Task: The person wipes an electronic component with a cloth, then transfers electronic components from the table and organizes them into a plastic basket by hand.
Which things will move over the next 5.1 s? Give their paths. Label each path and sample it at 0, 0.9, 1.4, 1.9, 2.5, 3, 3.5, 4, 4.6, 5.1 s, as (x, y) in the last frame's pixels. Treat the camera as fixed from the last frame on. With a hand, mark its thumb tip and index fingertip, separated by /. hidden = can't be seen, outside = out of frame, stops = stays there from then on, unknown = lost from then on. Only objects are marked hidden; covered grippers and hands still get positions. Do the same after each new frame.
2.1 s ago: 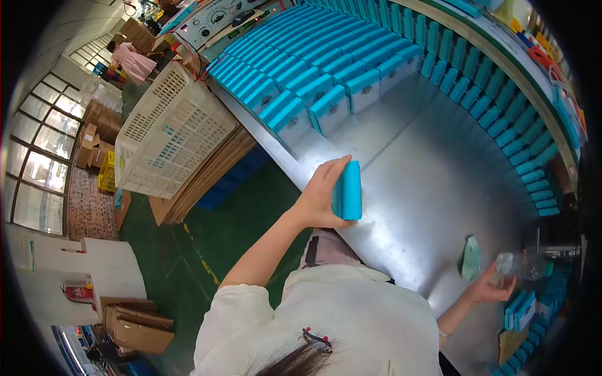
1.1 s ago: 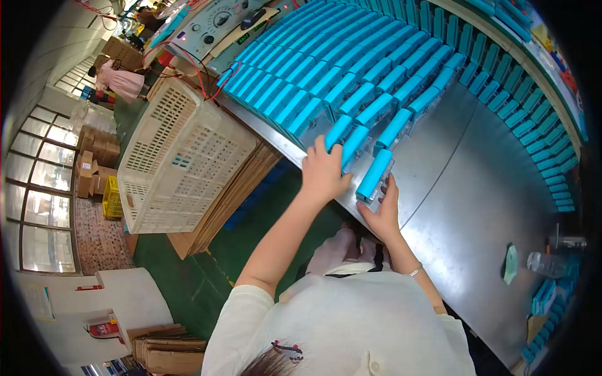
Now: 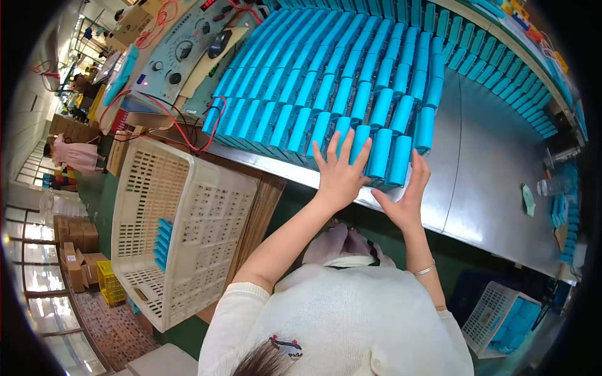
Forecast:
single blue electronic component: (399, 161) (398, 148) (401, 151) (414, 168) (68, 146) (140, 160) (174, 162) (191, 164) stops
bunch of seven blue components: (340, 139) (348, 144) (348, 145) (346, 157) (86, 178) (147, 195) (174, 193) stops
left hand: (364, 179)/(368, 139) (323, 144)/(308, 132) (323, 150)/(309, 131) (306, 167)/(289, 152) (77, 217)/(70, 223) (138, 212)/(136, 217) (165, 201)/(163, 207) (165, 206)/(165, 207) (166, 170)/(168, 161) (224, 147)/(216, 147)
right hand: (377, 189)/(416, 152) (347, 166)/(367, 151) (351, 161)/(370, 154) (345, 183)/(363, 180) (79, 205)/(70, 197) (135, 200)/(134, 190) (167, 190)/(168, 182) (174, 191)/(170, 178) (193, 149)/(196, 129) (245, 141)/(255, 111)

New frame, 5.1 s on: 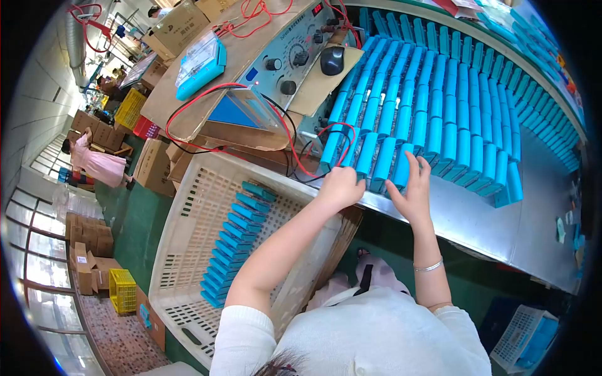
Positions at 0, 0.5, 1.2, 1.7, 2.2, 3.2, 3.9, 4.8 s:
bunch of five blue components: (367, 158) (367, 158) (366, 158) (366, 157) (392, 171) (391, 168) (397, 166) (227, 268)
red test lead cable: (315, 174) (299, 151) (310, 158) (321, 173) stops
left hand: (364, 187)/(346, 184) (322, 136)/(324, 147) (344, 152)/(331, 143) (338, 155)/(331, 151) (369, 179)/(352, 160) (396, 188)/(379, 168) (402, 184)/(384, 169) (205, 282)/(200, 280)
right hand: (390, 183)/(410, 154) (382, 181)/(398, 159) (381, 183)/(398, 158) (381, 180)/(413, 150) (414, 184)/(433, 162) (407, 182)/(421, 161) (405, 186)/(422, 174) (217, 269)/(216, 248)

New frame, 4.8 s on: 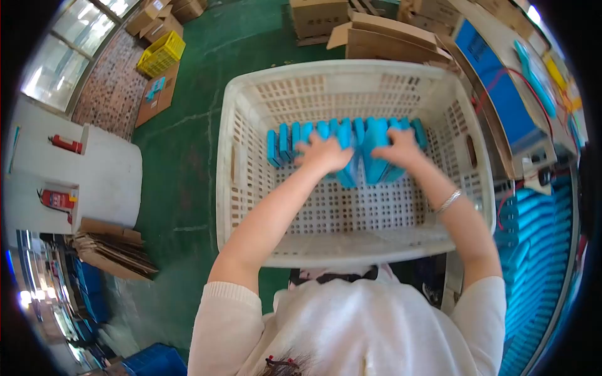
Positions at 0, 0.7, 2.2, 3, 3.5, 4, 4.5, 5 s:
bunch of five blue components: (357, 158) (298, 169) hidden hidden hidden (299, 169) stops
bunch of seven blue components: (505, 309) (505, 309) (505, 309) (506, 306) (503, 307) hidden (453, 107) (399, 152)
left hand: (350, 150)/(332, 137) (304, 168)/(290, 157) (506, 284)/(503, 282) (513, 311)/(519, 295) (508, 308)/(511, 294) unknown
right hand: (373, 156)/(385, 139) (307, 172)/(317, 152) (483, 332)/(485, 339) (501, 324)/(507, 326) (502, 322)/(502, 327) unknown

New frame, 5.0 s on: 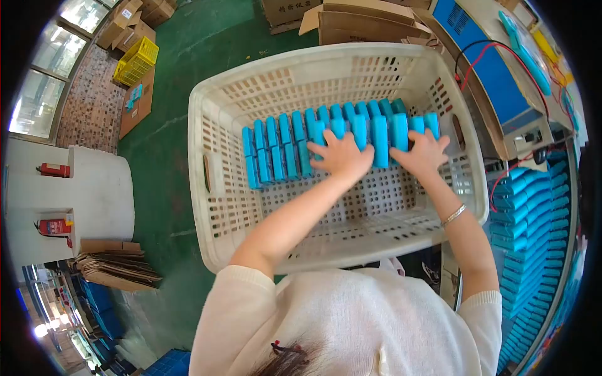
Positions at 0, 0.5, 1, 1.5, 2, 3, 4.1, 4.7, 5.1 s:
bunch of seven blue components: (379, 139) (355, 153) (354, 152) stops
single blue electronic component: (515, 244) (515, 244) (515, 244) (515, 244) (514, 245) (428, 153) (409, 149) stops
left hand: (369, 148)/(350, 142) (354, 149)/(336, 149) (348, 156)/(329, 137) (371, 173)/(370, 162) (414, 228)/(412, 210) (337, 216)/(332, 200) (420, 260)/(427, 246) (517, 242)/(523, 226) (522, 211)/(520, 190)
right hand: (396, 151)/(408, 138) (370, 160)/(378, 153) (375, 157)/(380, 136) (458, 204)/(464, 182) (517, 244)/(524, 242) (427, 160)/(421, 144) (488, 287)/(494, 276) (506, 268)/(519, 265) (516, 218)/(522, 220)

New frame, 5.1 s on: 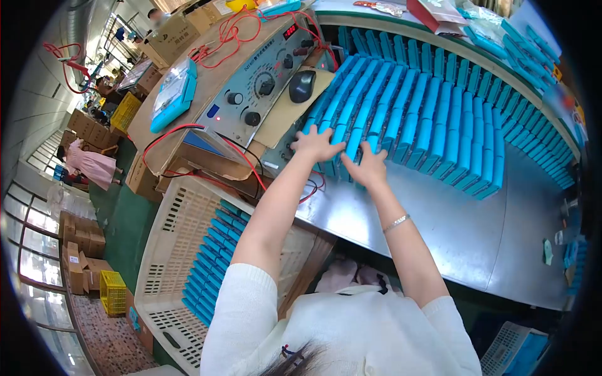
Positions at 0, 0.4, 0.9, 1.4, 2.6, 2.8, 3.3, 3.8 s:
bunch of five blue components: (339, 148) (342, 147) (406, 171) (148, 283) (225, 319) (227, 320) (220, 320) (229, 320)
left hand: (343, 145)/(328, 133) (344, 151)/(329, 139) (417, 202)/(398, 177) (172, 302)/(142, 291) (228, 321)/(222, 325) (233, 319)/(225, 323) (228, 320)/(231, 326) (255, 326)/(256, 325)
right hand: (343, 159)/(363, 142) (342, 158)/(358, 150) (423, 198)/(448, 184) (179, 303)/(174, 300) (231, 321)/(233, 310) (237, 321)/(229, 306) (232, 312)/(234, 296) (225, 311)/(232, 297)

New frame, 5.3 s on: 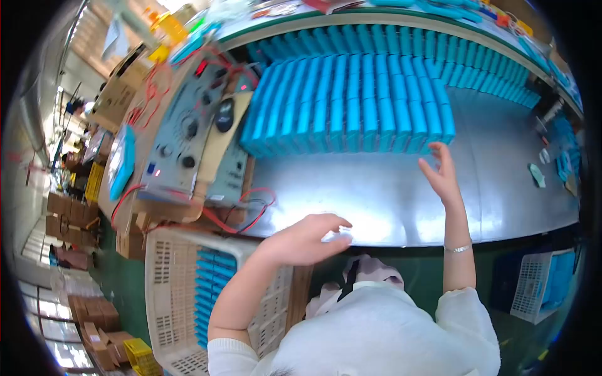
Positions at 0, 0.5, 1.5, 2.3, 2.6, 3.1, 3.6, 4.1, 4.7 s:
bunch of seven blue components: (402, 124) (402, 124) (410, 128) (327, 78) (123, 326) (152, 344) (217, 308) (244, 302) (237, 302)
left hand: (346, 242)/(347, 227) (391, 131)/(373, 118) (395, 127)/(374, 112) (346, 141)/(306, 126) (159, 365)/(141, 370) (162, 353)/(157, 355) (220, 317)/(221, 321) (246, 308)/(243, 313) (221, 319)/(222, 324)
right hand: (419, 161)/(431, 144) (418, 132)/(430, 113) (418, 133)/(428, 126) (415, 99)/(443, 81) (159, 301)/(151, 278) (156, 337)/(143, 326) (220, 303)/(217, 288) (249, 298)/(248, 287) (249, 273)/(251, 253)

